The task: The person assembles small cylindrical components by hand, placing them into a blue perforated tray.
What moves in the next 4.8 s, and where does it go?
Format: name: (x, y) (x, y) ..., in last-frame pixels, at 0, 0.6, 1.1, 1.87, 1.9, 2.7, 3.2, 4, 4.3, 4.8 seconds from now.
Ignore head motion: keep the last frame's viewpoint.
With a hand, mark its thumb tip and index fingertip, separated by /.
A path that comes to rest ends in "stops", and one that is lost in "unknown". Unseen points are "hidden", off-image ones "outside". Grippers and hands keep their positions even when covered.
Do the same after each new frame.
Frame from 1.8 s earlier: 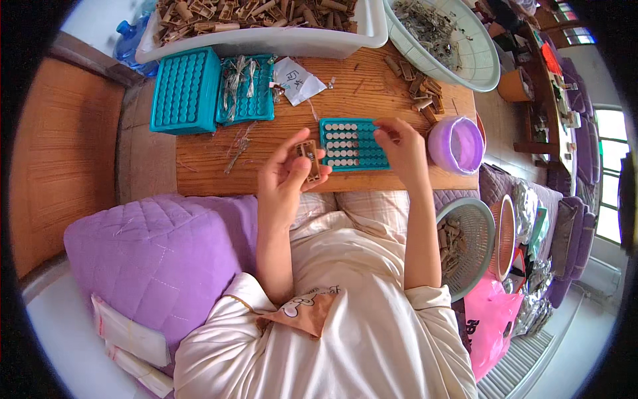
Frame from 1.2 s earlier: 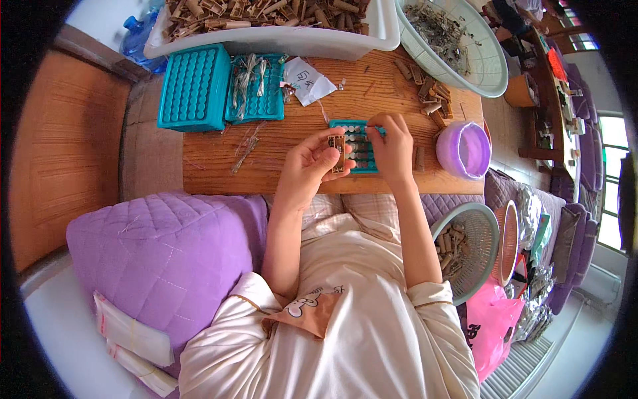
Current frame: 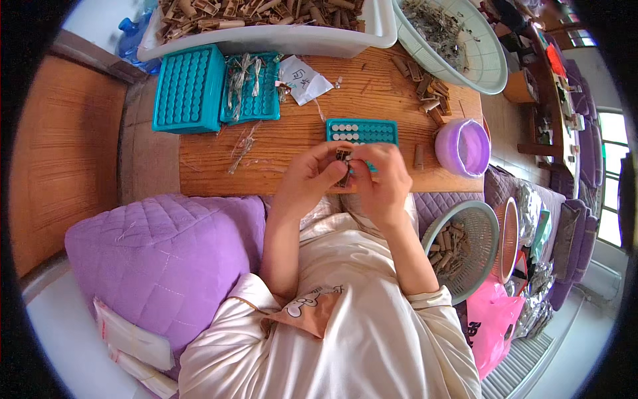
brown half-cylinder casing with LED wire: (342, 167) (328, 162) (348, 173) (373, 193) (373, 194) (347, 177) (350, 162) (353, 156) (353, 161) (363, 162)
brown half-cylinder cover: (419, 157) (419, 157) (419, 157) (419, 157) (419, 157) (420, 149) (392, 158) (364, 157) (357, 164) (366, 163)
left hand: (344, 160)/(351, 148) (330, 154)/(339, 145) (351, 171)/(357, 155) (377, 204)/(384, 191) (376, 202)/(384, 189) (347, 171)/(358, 163) (340, 155)/(349, 136) (358, 167)/(354, 140) (365, 172)/(360, 143) (366, 173)/(372, 151)
right hand: (363, 157)/(365, 147) (369, 147)/(369, 134) (362, 172)/(369, 163) (382, 197)/(376, 174) (381, 197)/(374, 174) (419, 158)/(428, 139) (393, 166)/(395, 145) (367, 175)/(373, 154) (360, 178)/(369, 159) (362, 180)/(365, 165)

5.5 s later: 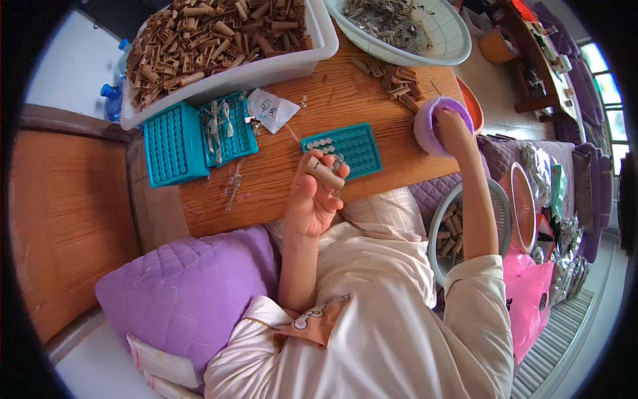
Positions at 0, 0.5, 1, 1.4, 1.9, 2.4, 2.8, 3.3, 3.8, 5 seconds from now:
brown half-cylinder casing with LED wire: (323, 175) (324, 173) (324, 171) (327, 167) (339, 178) (348, 185) (358, 188) (362, 185) stops
brown half-cylinder cover: (325, 173) (326, 172) (326, 171) (328, 167) (340, 179) (348, 186) (358, 188) (363, 185) stops
left hand: (304, 179)/(316, 153) (302, 178)/(313, 151) (304, 173)/(320, 150) (304, 162)/(329, 149) (315, 170)/(344, 159) (330, 176)/(355, 167) (350, 177)/(366, 167) (352, 176)/(370, 160) (356, 191)/(373, 172) (375, 200)/(374, 163)
right hand: (439, 120)/(434, 116) (442, 124)/(434, 117) (456, 115)/(455, 109) (426, 127)/(424, 125) (359, 161)/(356, 152) (366, 179)/(363, 171) (373, 178)/(375, 172) (381, 173)/(380, 156) (375, 201)/(374, 187) (374, 200)/(374, 178)

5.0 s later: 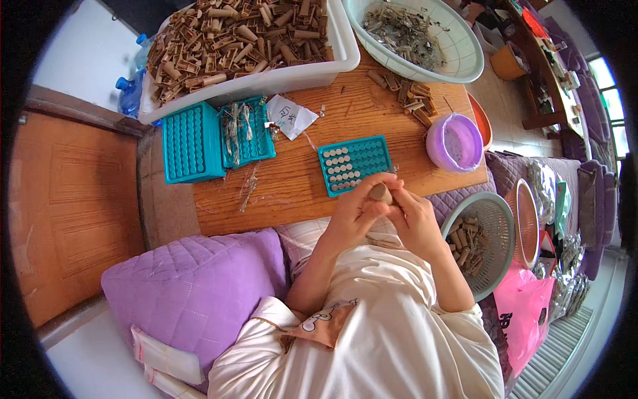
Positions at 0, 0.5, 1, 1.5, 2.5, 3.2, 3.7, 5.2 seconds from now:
brown half-cylinder casing: hidden hidden hidden (255, 51) (354, 194) (341, 208) (345, 214) (341, 191)
LED wire bundle with switch: hidden hidden hidden (446, 30) (379, 188) (374, 208) (356, 223) (350, 197)
left hand: (389, 211)/(389, 175) (238, 56)/(232, 51) (240, 51)/(234, 48) (280, 41)/(261, 42) (383, 195)/(378, 174) (379, 214)/(366, 192) (346, 224)/(327, 184) (335, 196)/(333, 172)
right hand: (387, 210)/(388, 189) (492, 231)/(491, 225) (433, 53)/(432, 48) (448, 31)/(444, 29) (390, 200)/(396, 167) (386, 215)/(386, 195) (360, 225)/(364, 217) (358, 201)/(359, 173)

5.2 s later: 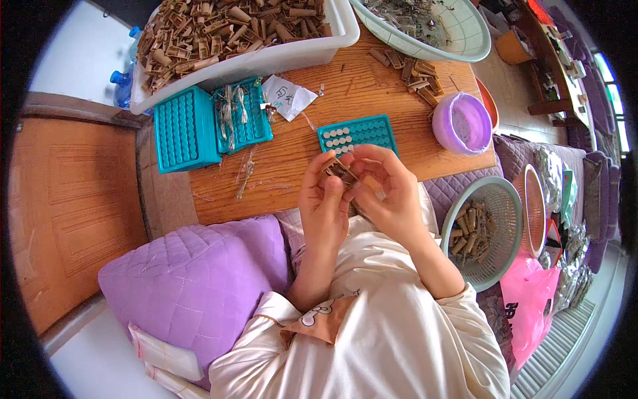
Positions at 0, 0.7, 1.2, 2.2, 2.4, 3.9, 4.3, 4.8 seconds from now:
brown half-cylinder casing: (341, 173) (319, 162) (337, 171) (339, 178) (330, 175) (363, 199) (353, 186) (328, 167)
left hand: (334, 178)/(332, 153) (314, 158)/(310, 140) (337, 167)/(335, 151) (339, 172)/(342, 156) (331, 171)/(336, 158) (363, 205)/(370, 191) (354, 193)/(361, 176) (318, 167)/(319, 145)
right hand: (359, 183)/(360, 153) (367, 154)/(364, 134) (351, 165)/(348, 155) (354, 176)/(353, 167) (354, 175)/(351, 162) (370, 170)/(358, 138) (393, 78)/(397, 74) (364, 168)/(367, 146)

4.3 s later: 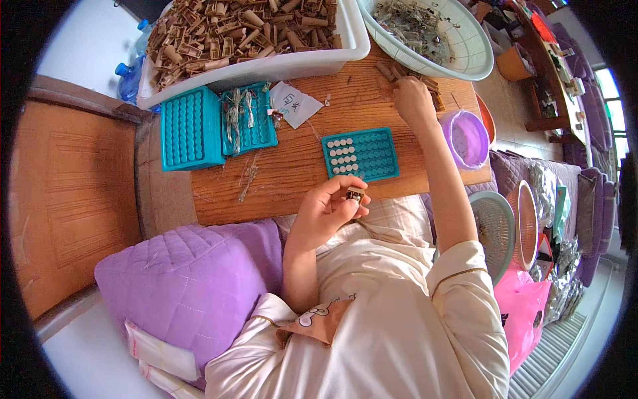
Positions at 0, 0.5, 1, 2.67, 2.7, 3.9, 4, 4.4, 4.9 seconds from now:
brown half-cylinder casing: (354, 196) (332, 176) (333, 180) (327, 178) (329, 177) (353, 182) (358, 186) (366, 193) (368, 192)
brown half-cylinder cover: hidden (367, 163) (346, 179) (328, 176) (330, 176) (354, 182) (359, 186) (367, 193) (369, 192)
left hand: (355, 202)/(362, 187) (322, 176)/(324, 154) (339, 189)/(333, 162) (310, 180)/(328, 156) (311, 180)/(327, 155) (334, 173)/(360, 163) (341, 175)/(363, 165) (355, 182)/(372, 170) (362, 182)/(373, 172)
right hand: (396, 92)/(400, 88) (366, 179)/(370, 158) (349, 196)/(352, 174) (457, 132)/(453, 127) (456, 132)/(453, 127) (375, 166)/(374, 162) (378, 167)/(376, 161) (386, 177)/(387, 171) (383, 182)/(383, 179)

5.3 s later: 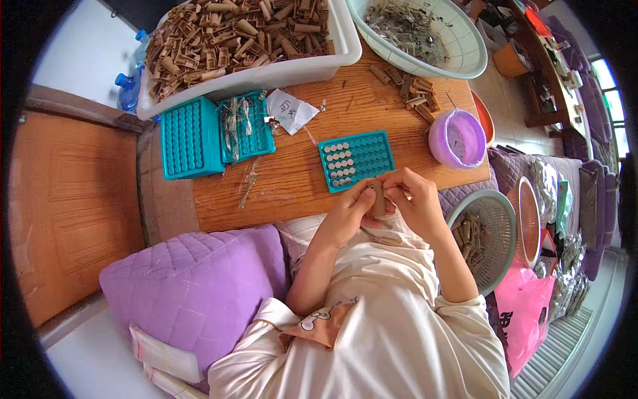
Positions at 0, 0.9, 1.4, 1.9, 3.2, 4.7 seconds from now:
brown half-cylinder casing: (377, 198) (478, 234) hidden hidden hidden hidden
brown half-cylinder cover: (378, 198) (478, 234) hidden hidden hidden hidden
LED wire bundle with switch: hidden hidden hidden (375, 31) (430, 169) (400, 215)
left hand: (371, 187)/(385, 184) (372, 161)/(365, 145) (267, 51)/(250, 52) (264, 52)/(262, 45) outside (389, 219)/(396, 196)
right hand: (390, 188)/(390, 186) (487, 234)/(478, 224) (474, 121)/(471, 111) (375, 33)/(374, 27) (431, 176)/(444, 162) (399, 229)/(412, 208)

